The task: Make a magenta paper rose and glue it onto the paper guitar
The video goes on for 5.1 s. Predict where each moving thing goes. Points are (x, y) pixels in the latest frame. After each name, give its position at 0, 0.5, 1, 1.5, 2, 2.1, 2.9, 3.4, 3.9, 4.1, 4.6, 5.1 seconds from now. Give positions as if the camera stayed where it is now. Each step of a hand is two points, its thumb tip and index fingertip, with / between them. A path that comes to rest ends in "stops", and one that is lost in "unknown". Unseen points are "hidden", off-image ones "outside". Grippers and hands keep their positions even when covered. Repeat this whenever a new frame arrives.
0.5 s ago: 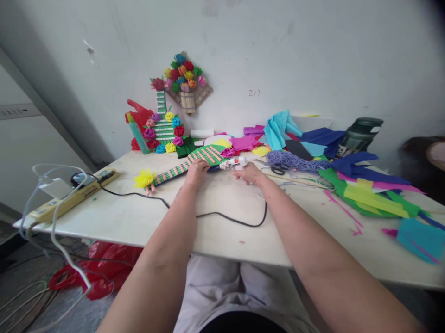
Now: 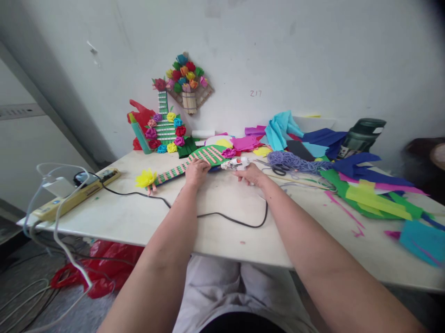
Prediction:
white hot glue gun: (238, 164) (242, 162) (238, 164) (240, 163) (244, 161) (244, 161) (240, 162) (243, 162) (236, 164) (240, 162) (247, 157) (247, 157)
left hand: (209, 167)/(211, 169) (213, 166)/(214, 170) (213, 167)/(214, 170) (212, 167)/(214, 170) (212, 166)/(213, 169) (212, 167)/(213, 170) (212, 167)/(213, 169) (212, 167)/(214, 170) (211, 168)/(212, 172) (212, 168)/(214, 171) (212, 170)/(221, 169) (215, 173)/(223, 172)
right hand: (234, 174)/(236, 174) (236, 173)/(240, 174) (233, 174)/(238, 175) (235, 173)/(241, 175) (239, 172)/(244, 173) (239, 172)/(245, 173) (235, 173)/(240, 174) (237, 172)/(240, 171) (233, 175)/(237, 175) (236, 173)/(240, 173) (241, 167)/(245, 170) (240, 167)/(244, 169)

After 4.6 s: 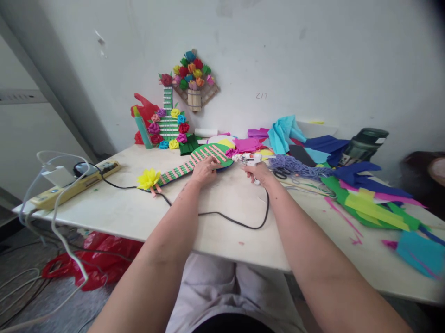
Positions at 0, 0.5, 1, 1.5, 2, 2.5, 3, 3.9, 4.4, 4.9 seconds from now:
white hot glue gun: (250, 158) (250, 159) (251, 156) (249, 156) (247, 157) (244, 159) (242, 161) (239, 161) (244, 160) (247, 158)
left hand: (213, 169)/(222, 168) (216, 172)/(224, 171) (213, 163)/(219, 167) (221, 165)/(225, 167) (219, 162)/(221, 161) (212, 163)/(217, 160) (215, 164)/(217, 159) (215, 164)/(216, 161) stops
right hand: (242, 168)/(246, 171) (242, 168)/(246, 170) (243, 164)/(247, 168) (241, 164)/(244, 168) (238, 165)/(242, 169) (235, 166)/(238, 168) (233, 166)/(236, 170) (228, 168)/(233, 170) (235, 167)/(238, 170) (238, 164)/(241, 166)

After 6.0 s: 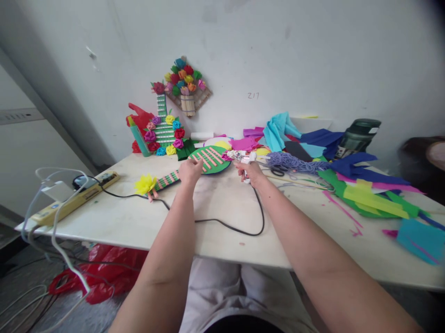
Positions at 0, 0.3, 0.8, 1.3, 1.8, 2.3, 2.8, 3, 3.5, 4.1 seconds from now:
white hot glue gun: (244, 157) (241, 159) (232, 167) (230, 169) (229, 169) (226, 170) (228, 170) stops
left hand: (201, 161)/(201, 167) (193, 171)/(193, 164) (197, 174)/(200, 165) stops
right hand: (235, 164)/(238, 167) (232, 167)/(236, 171) (228, 177)/(231, 177) (226, 178)/(228, 174) (226, 177)/(229, 172) (222, 178)/(226, 174) (224, 177)/(229, 173) stops

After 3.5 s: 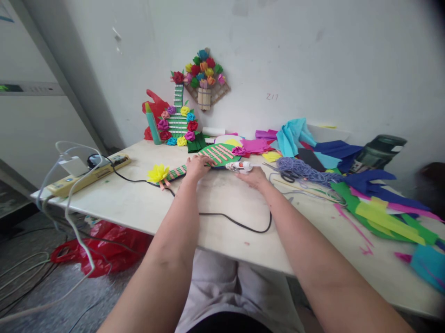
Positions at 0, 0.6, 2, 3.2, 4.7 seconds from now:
left hand: (209, 167)/(214, 163) (209, 167)/(214, 163) (209, 167)/(214, 163) (207, 158)/(210, 162) (214, 166)/(214, 164)

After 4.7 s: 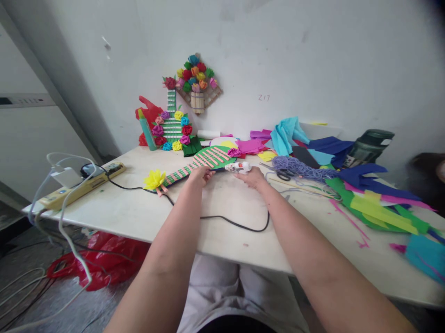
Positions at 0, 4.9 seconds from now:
white hot glue gun: (241, 167) (252, 161)
right hand: (234, 175)/(239, 173) (246, 170)/(250, 172)

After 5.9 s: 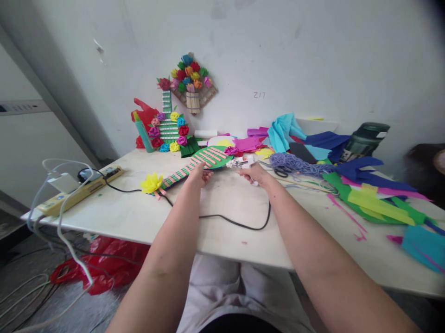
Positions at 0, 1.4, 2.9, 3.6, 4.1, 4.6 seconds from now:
white hot glue gun: (244, 162) (240, 162) (238, 160) (238, 159) (236, 159) (233, 160)
left hand: (205, 165)/(208, 167) (188, 158)/(181, 158) (209, 153)/(196, 148) stops
right hand: (238, 172)/(242, 174) (233, 172)/(239, 174) (228, 169)/(233, 170) (228, 166)/(232, 168) (226, 165)/(230, 168) (222, 165)/(224, 165)

